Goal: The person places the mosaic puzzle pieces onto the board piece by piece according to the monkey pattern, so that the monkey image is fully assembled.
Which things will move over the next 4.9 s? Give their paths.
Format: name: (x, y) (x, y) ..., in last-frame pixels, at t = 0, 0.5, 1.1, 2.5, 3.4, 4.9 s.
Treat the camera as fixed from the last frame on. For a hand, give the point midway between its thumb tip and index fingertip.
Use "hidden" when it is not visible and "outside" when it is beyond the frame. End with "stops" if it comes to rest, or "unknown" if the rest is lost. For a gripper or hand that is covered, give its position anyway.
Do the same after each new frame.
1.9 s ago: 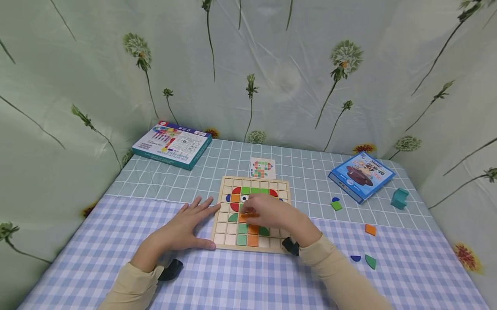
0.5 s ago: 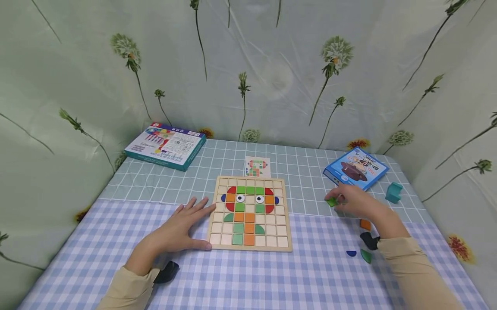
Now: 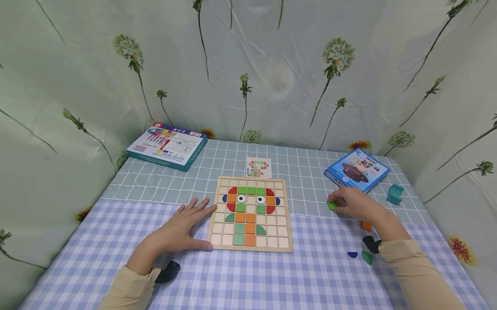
green square tile: (332, 206) (325, 205) (288, 203) (228, 228) stops
right hand: (330, 210) (322, 208) (284, 207) (224, 233) (224, 233) (356, 222)

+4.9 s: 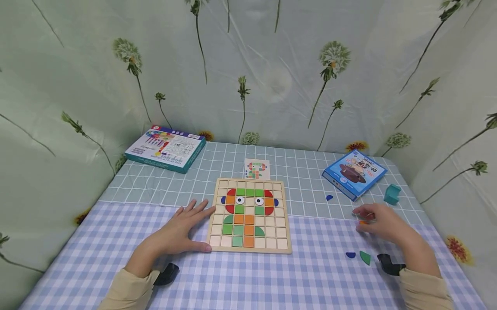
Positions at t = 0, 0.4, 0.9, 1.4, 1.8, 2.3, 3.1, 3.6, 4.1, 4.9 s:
orange square tile: (363, 225) (364, 226) (363, 225) (351, 222) (323, 221) (287, 225) (233, 238) (227, 240) stops
right hand: (354, 222) (362, 228) (361, 228) (347, 225) (319, 226) (283, 229) (229, 241) (222, 245) stops

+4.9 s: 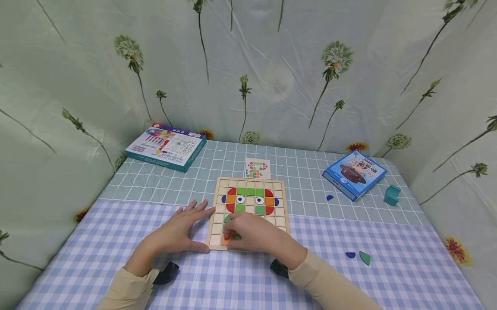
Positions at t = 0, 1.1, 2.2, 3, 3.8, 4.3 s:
green quarter-circle tile: (365, 257) (365, 257) (365, 254) (321, 228) (241, 229) (219, 236)
right hand: (226, 246) (357, 255) (363, 260) (319, 235) (238, 234) (216, 242)

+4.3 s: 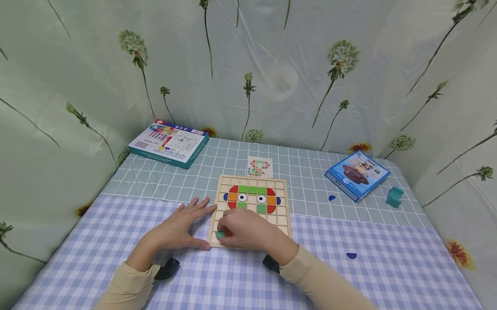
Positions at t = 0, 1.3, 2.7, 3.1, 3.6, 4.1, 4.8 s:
right hand: (218, 239) (227, 223) (310, 231) (343, 253) (350, 255) (348, 252) (346, 253)

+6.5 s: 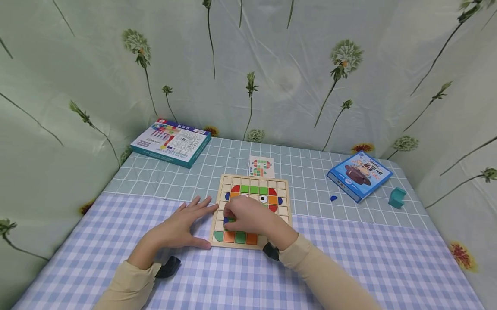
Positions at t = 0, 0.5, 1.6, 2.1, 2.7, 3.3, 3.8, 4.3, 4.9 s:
blue semicircle tile: (227, 220) (219, 223) stops
blue semicircle tile: (334, 198) (334, 198) (334, 198) (334, 198) (334, 198) (333, 199) (327, 200) (326, 198) (304, 194)
right hand: (223, 225) (216, 227) (223, 220) (275, 197) (331, 199) (330, 201) (325, 204) (324, 202) (301, 197)

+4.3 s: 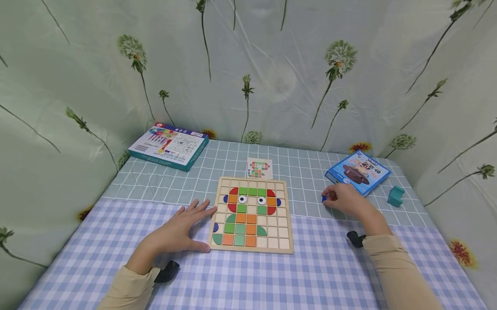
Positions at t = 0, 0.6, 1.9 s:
blue semicircle tile: (324, 198) (302, 194) (223, 213)
right hand: (322, 202) (299, 197) (219, 218)

